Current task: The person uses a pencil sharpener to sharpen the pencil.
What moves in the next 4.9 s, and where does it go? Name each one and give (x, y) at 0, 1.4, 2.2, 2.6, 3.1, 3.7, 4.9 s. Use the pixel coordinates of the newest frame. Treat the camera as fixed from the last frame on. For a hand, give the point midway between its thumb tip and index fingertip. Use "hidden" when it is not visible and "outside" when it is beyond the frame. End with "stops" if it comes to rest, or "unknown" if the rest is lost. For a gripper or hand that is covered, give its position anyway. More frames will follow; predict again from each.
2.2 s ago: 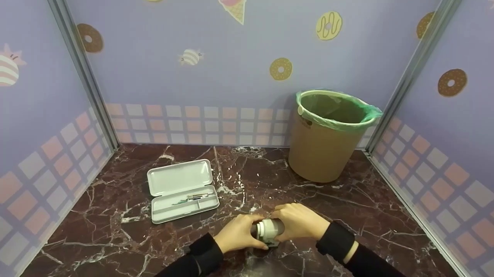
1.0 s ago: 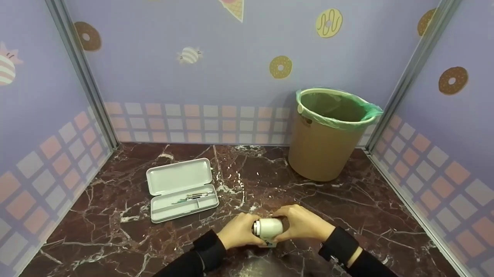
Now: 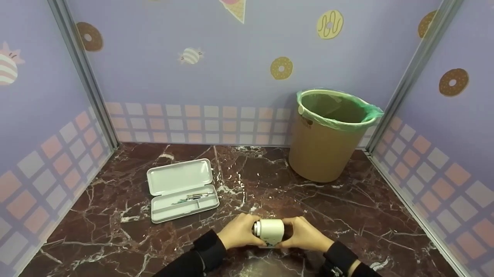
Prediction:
clear plastic shavings drawer: hidden hidden (283, 240) (287, 240) (295, 239) (320, 186) (344, 113)
right hand: (272, 234) (272, 236) (275, 236) (284, 235) (298, 232) (323, 185) (346, 110)

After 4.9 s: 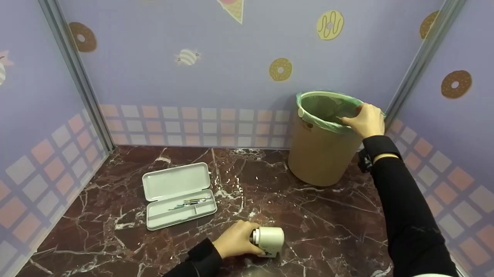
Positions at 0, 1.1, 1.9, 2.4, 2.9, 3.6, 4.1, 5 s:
clear plastic shavings drawer: (345, 116) (333, 113) (333, 112) (332, 112) (343, 108) (342, 110) (337, 118) (301, 209)
right hand: (347, 113) (332, 106) (330, 110) (333, 106) (343, 108) (343, 108) (339, 116) (303, 207)

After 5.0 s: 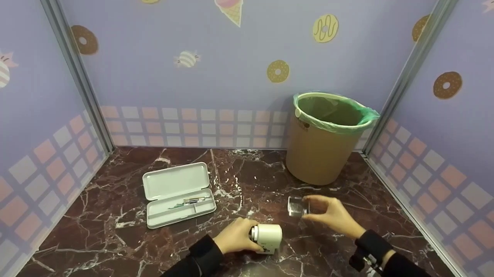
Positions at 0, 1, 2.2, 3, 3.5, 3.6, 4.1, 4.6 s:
white hand-crank pencil sharpener: (268, 237) (267, 237) (267, 237) (267, 237) (268, 237) (267, 237) (268, 237) (276, 230)
clear plastic shavings drawer: (298, 206) (286, 243) (280, 245) hidden hidden hidden hidden hidden
left hand: (259, 240) (258, 240) (258, 240) (258, 240) (259, 239) (259, 239) (258, 240) (256, 224)
right hand: (301, 204) (286, 239) (276, 239) (271, 239) (268, 239) (267, 239) (267, 240) (279, 232)

